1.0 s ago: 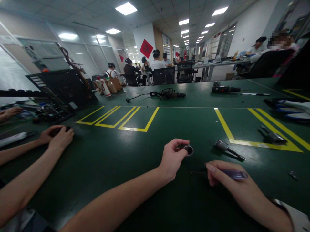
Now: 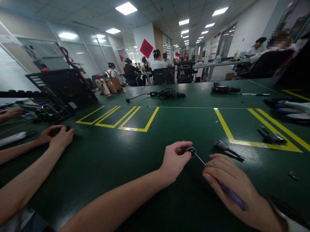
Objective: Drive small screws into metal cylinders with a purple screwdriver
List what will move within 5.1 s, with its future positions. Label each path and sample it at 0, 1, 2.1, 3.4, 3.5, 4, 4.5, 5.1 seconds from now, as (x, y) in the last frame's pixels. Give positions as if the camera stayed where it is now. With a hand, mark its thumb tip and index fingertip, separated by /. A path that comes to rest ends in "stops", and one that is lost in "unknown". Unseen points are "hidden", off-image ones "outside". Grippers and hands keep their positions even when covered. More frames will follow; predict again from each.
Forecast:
purple screwdriver: (223, 186) (213, 193) (233, 177) (205, 173) (205, 172) (208, 169) (206, 173) (218, 173)
metal cylinder with rod: (190, 152) (191, 154) (186, 150) (177, 160) (179, 161) (176, 158) (175, 153) (180, 143)
left hand: (193, 153)/(194, 142) (194, 154)/(194, 146) (187, 148)/(189, 140) (179, 164)/(180, 151) (181, 166)/(183, 154) (179, 160)/(179, 149) (177, 158)/(176, 145) (181, 145)/(181, 137)
right hand: (208, 178)/(201, 177) (204, 179)/(198, 185) (212, 168)/(213, 183) (188, 170)/(190, 179) (187, 169)/(190, 178) (191, 164)/(193, 174) (190, 171)/(194, 182) (205, 165)/(202, 175)

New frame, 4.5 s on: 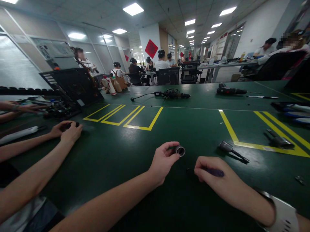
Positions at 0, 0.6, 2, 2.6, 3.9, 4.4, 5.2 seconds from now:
purple screwdriver: (209, 171) (222, 171) (211, 175) (212, 175) (214, 177) (213, 176) (216, 176)
metal cylinder with rod: (179, 151) (184, 142) (187, 150) (187, 150) (188, 150) stops
left hand: (181, 155)/(180, 144) (185, 143)/(186, 136) (188, 147)/(192, 142) (188, 148)/(193, 142) (189, 148)/(193, 142) (189, 149)/(193, 143) (190, 150)/(194, 146)
right hand: (194, 169)/(198, 179) (210, 163)/(206, 172) (201, 171)/(194, 169) (202, 171)/(195, 169) (203, 171)/(196, 170) (202, 170)/(195, 168) (203, 168)/(198, 169)

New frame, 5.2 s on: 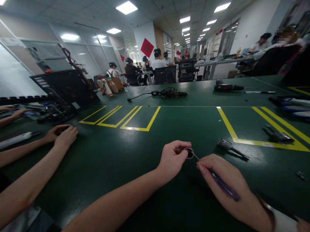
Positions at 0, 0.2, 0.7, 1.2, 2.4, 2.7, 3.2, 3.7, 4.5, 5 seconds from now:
purple screwdriver: (216, 178) (220, 173) (218, 163) (209, 169) (204, 161) (207, 166) (204, 160) (205, 160) (215, 164) (213, 160)
metal cylinder with rod: (187, 153) (188, 148) (178, 147) (180, 152) (178, 151) (179, 152) (177, 149) (178, 151) (178, 151) (177, 148)
left hand: (189, 151)/(193, 146) (189, 158)/(193, 141) (188, 153)/(182, 144) (187, 153)/(182, 153) (187, 152)/(181, 153) (182, 151)/(181, 153) (186, 150)/(180, 152) (186, 152)/(181, 153) (187, 153)/(182, 152) (182, 150)/(180, 149)
right hand: (203, 170)/(197, 171) (205, 167)/(200, 169) (206, 159)/(200, 161) (200, 166)/(192, 166) (203, 157)/(195, 161) (198, 162)/(192, 166) (202, 155)/(195, 160) (203, 155)/(197, 160) (209, 157)/(205, 164) (206, 154)/(203, 162)

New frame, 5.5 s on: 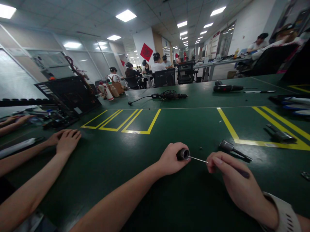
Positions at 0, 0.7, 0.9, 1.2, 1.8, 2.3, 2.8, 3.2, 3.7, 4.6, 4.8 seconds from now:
purple screwdriver: (220, 166) (216, 163) (214, 166) (208, 159) (212, 146) (214, 145) (224, 144) (219, 152) (214, 147) stops
metal cylinder with rod: (183, 155) (183, 158) (184, 159) (184, 158) (189, 144) (189, 142) (188, 139) (189, 143) (190, 146) (192, 149) (192, 149)
left hand: (190, 161)/(189, 154) (189, 161)/(186, 160) (186, 161)/(186, 161) (189, 160)/(186, 160) (188, 145)/(190, 145) (190, 142)/(192, 143) (193, 144)/(191, 138) (193, 147)/(192, 145) (193, 149)/(193, 148) stops
right hand: (213, 158)/(210, 169) (206, 155)/(203, 166) (203, 158)/(201, 170) (206, 150)/(202, 161) (210, 138)/(205, 144) (213, 137)/(210, 143) (222, 137)/(219, 145) (209, 149)/(208, 156) (215, 139)/(209, 147) (212, 140)/(210, 147) (212, 140)/(210, 147)

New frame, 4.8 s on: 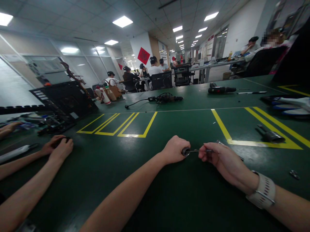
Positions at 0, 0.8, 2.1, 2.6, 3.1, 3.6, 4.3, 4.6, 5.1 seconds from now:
purple screwdriver: (205, 151) (206, 148) (209, 209) (219, 201) (221, 202) (221, 202) (242, 191) (224, 177) (261, 179)
metal cylinder with rod: (186, 151) (188, 148) (205, 214) (217, 218) (217, 218) (217, 218) (229, 192) (214, 181) (190, 167)
metal cylinder with rod: (225, 147) (225, 147) (225, 147) (214, 155) (227, 145) (253, 138) (249, 143) stops
left hand: (187, 152)/(186, 152) (196, 162)/(190, 145) (213, 154)/(215, 144) (214, 158)/(219, 157) (230, 148)/(233, 147) (255, 142)/(262, 132) (237, 231)/(232, 188) (219, 195)/(225, 174) (193, 171)/(194, 156)
right hand: (203, 143)/(202, 150) (196, 148)/(196, 146) outside/(199, 221) outside/(215, 228) outside/(214, 227) outside/(213, 225) (220, 199)/(220, 186) (215, 182)/(207, 166) (248, 178)/(232, 178)

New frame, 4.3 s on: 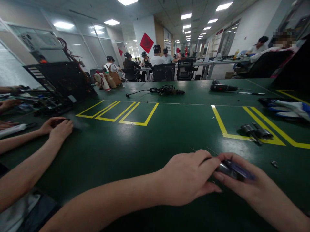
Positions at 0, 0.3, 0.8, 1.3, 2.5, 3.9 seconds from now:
purple screwdriver: (232, 167) (219, 156) (249, 159) (235, 168) (231, 204) (232, 163)
metal cylinder with rod: (222, 168) (210, 160) (190, 149) (189, 142) (195, 163) (193, 158)
left hand: (225, 194)/(225, 166) (213, 170)/(220, 155) (193, 152)/(195, 141) (188, 147)/(188, 134) (199, 166)/(197, 158) (193, 159)/(192, 150)
right hand: (214, 172)/(214, 165) (212, 159)/(205, 149) (239, 158)/(225, 159) (222, 167)/(226, 184) (231, 204)/(214, 196) (226, 155)/(224, 167)

